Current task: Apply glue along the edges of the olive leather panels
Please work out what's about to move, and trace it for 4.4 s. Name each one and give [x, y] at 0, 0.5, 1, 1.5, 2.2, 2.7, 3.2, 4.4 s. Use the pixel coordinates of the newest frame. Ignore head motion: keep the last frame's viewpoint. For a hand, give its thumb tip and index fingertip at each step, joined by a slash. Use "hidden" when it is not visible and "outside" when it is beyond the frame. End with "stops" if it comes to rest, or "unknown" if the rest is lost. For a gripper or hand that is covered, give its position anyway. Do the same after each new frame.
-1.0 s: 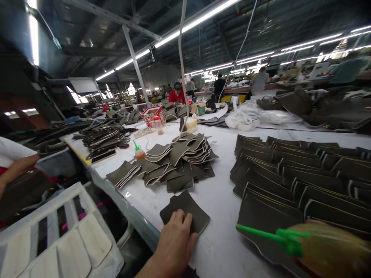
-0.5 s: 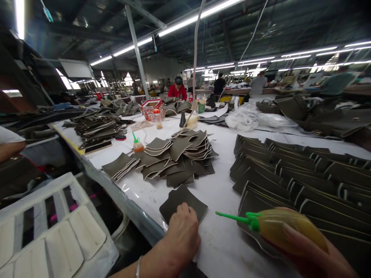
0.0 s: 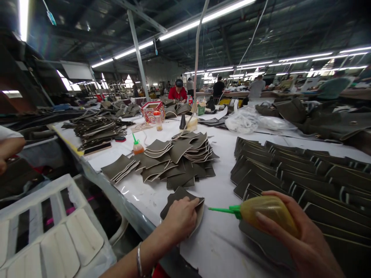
amber glue bottle with green nozzle: [265, 215] [238, 203] [238, 203] [239, 208] [237, 218] [236, 219] [236, 220] [238, 199]
right hand: [261, 211]/[264, 196] [227, 204]/[237, 188] [228, 203]/[237, 189] [228, 204]/[236, 193] [230, 212]/[235, 201] [228, 216]/[234, 204] [227, 219]/[234, 204] [229, 201]/[237, 188]

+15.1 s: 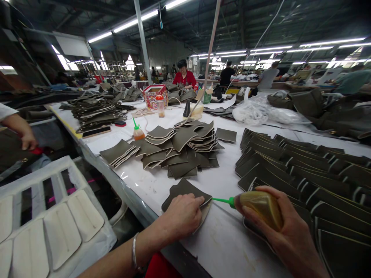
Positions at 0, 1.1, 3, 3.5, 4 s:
amber glue bottle with green nozzle: [257, 208] [253, 219] hidden hidden [254, 232]
right hand: [247, 208]/[257, 194] [244, 217]/[250, 201] unknown

